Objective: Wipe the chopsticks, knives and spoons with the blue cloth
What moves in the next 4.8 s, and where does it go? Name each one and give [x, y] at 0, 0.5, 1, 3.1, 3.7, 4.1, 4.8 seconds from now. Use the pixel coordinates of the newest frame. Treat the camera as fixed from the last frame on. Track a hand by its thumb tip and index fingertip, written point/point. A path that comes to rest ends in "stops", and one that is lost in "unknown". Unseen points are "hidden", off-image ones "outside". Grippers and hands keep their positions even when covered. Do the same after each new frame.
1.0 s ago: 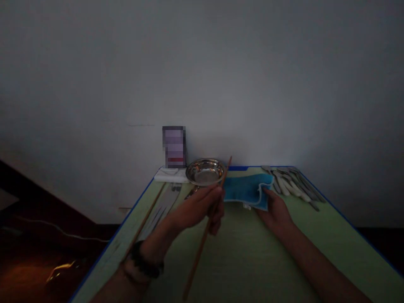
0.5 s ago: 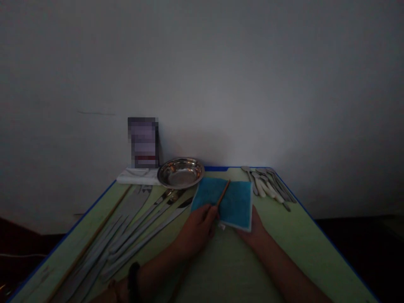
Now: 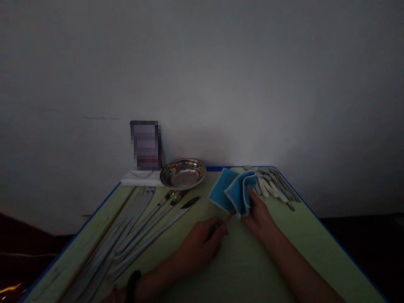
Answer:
brown wooden chopstick: [225, 222] [223, 220] [221, 213] [232, 247] [237, 239] [230, 236] [222, 234]
blue cloth with white trim: [233, 190] [224, 197] [231, 192] [237, 211] [247, 202] [242, 196] [226, 203]
left hand: [226, 225]/[227, 235] [221, 226]/[225, 231] [220, 221]/[226, 220] [228, 264]/[234, 265] [228, 267]/[226, 263] [226, 248]/[222, 259] [223, 240]/[216, 263]
right hand: [243, 186]/[239, 185] [236, 188]/[230, 188] [246, 183]/[239, 183] [243, 193]/[238, 209] [252, 188]/[251, 200] [250, 189]/[243, 189] [226, 202]/[226, 197]

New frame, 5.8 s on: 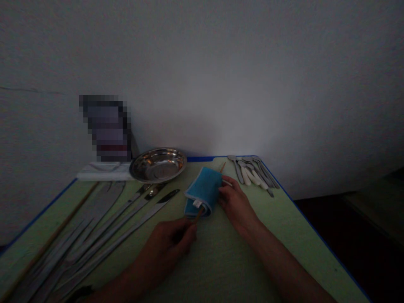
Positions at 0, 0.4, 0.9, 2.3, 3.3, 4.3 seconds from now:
brown wooden chopstick: [198, 218] [202, 223] [198, 218] [199, 229] [192, 219] [200, 226]
blue cloth with white trim: [203, 191] [202, 192] hidden [196, 201] [198, 189] [197, 197]
left hand: [196, 227]/[190, 246] [194, 241]/[189, 253] [193, 238]/[187, 252] [195, 245]/[191, 257] [195, 228]/[195, 237] [198, 237]/[190, 256]
right hand: [220, 188]/[222, 177] [208, 203]/[210, 194] unknown

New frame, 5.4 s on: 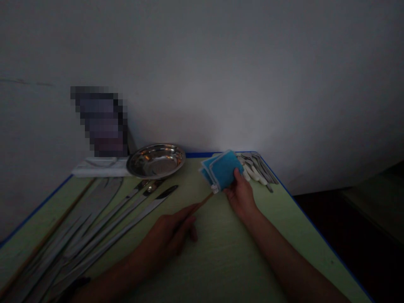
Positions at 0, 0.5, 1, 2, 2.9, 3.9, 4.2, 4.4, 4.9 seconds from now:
brown wooden chopstick: [203, 203] [200, 205] [205, 213] [205, 216] [202, 215] [206, 213] [203, 219] stops
blue cloth with white trim: [222, 171] [214, 174] [212, 176] [211, 177] hidden [211, 176] [216, 174] [219, 173] [220, 174]
left hand: [195, 218]/[205, 203] [196, 219]/[203, 205] [200, 229]/[209, 217] [204, 251]/[204, 223] [201, 229]/[193, 244] [200, 239]/[187, 253] [188, 250]/[175, 258] [185, 255]/[171, 258] [181, 258]/[190, 263]
right hand: [234, 168]/[230, 171] [228, 170]/[225, 175] [226, 170]/[222, 175] [225, 171]/[221, 176] unknown

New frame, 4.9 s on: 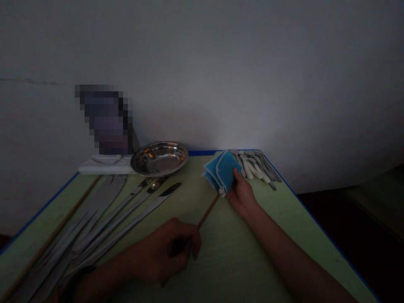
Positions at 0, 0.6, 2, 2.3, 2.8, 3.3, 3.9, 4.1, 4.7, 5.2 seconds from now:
brown wooden chopstick: [205, 217] [208, 208] [207, 200] [203, 200] [207, 187] [213, 181] [208, 210] [205, 211] [204, 215] [205, 216]
blue cloth with white trim: [222, 172] [230, 170] [215, 169] [209, 172] [198, 180] [200, 180] [211, 178] [207, 179] [208, 183] [215, 183]
left hand: [185, 254]/[193, 259] [193, 229]/[199, 215] [198, 217]/[199, 228] [196, 214]/[197, 226] [195, 211]/[194, 223] [195, 210]/[192, 223] [193, 242]/[184, 251] [199, 229]/[192, 248] [202, 228]/[189, 248] [201, 229]/[186, 249]
right hand: [233, 169]/[228, 166] [238, 169]/[234, 164] [221, 176]/[221, 169] [213, 180]/[216, 173] [199, 197]/[205, 180] [199, 198]/[203, 181] [221, 174]/[214, 171] [219, 173]/[214, 170] [218, 180]/[218, 169] [231, 170]/[224, 171]

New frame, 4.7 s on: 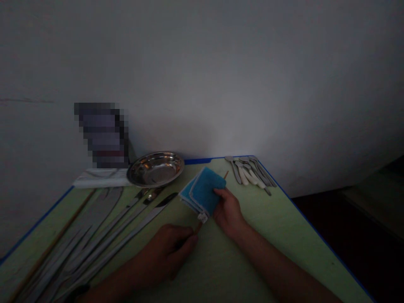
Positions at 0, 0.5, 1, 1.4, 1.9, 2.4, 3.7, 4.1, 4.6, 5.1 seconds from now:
brown wooden chopstick: [200, 225] [201, 225] [204, 228] [203, 227] [200, 229] [203, 229] [205, 227] [202, 217] [202, 205] [203, 210]
blue cloth with white trim: [203, 192] [211, 192] [223, 186] [219, 189] [208, 200] [214, 193] [210, 184] [207, 182] [194, 193] [199, 194]
left hand: [198, 238]/[185, 260] [197, 240]/[183, 261] [194, 247]/[179, 265] [195, 246]/[179, 264] [197, 245]/[181, 265] [200, 256]/[189, 269] [201, 254]/[190, 266] [197, 235]/[189, 253] [193, 222]/[185, 243] [196, 225]/[189, 243]
right hand: [213, 189]/[213, 178] [225, 178]/[219, 179] [236, 176]/[232, 176] [233, 177]/[226, 177] [223, 182]/[215, 185] [227, 180]/[219, 182] [218, 188]/[215, 176] [213, 185]/[212, 180] [195, 203]/[200, 190] [200, 202]/[203, 187]

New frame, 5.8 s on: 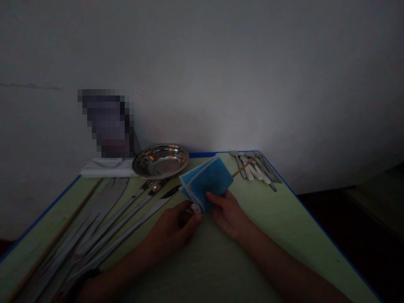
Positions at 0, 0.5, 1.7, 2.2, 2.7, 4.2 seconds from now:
brown wooden chopstick: [210, 197] [211, 196] [209, 200] [207, 205] [209, 198] [218, 212]
blue cloth with white trim: [206, 183] [206, 183] [204, 186] [209, 184] [202, 185] [241, 170]
left hand: [203, 213]/[201, 217] [203, 211]/[199, 217] [203, 212]/[197, 232] [204, 222]/[194, 240] [203, 214]/[194, 236] [201, 235]/[212, 223]
right hand: [207, 192]/[208, 178] [206, 194]/[207, 178] [206, 193]/[205, 185] [210, 187]/[212, 181] [204, 195]/[204, 183] [250, 167]/[242, 165]

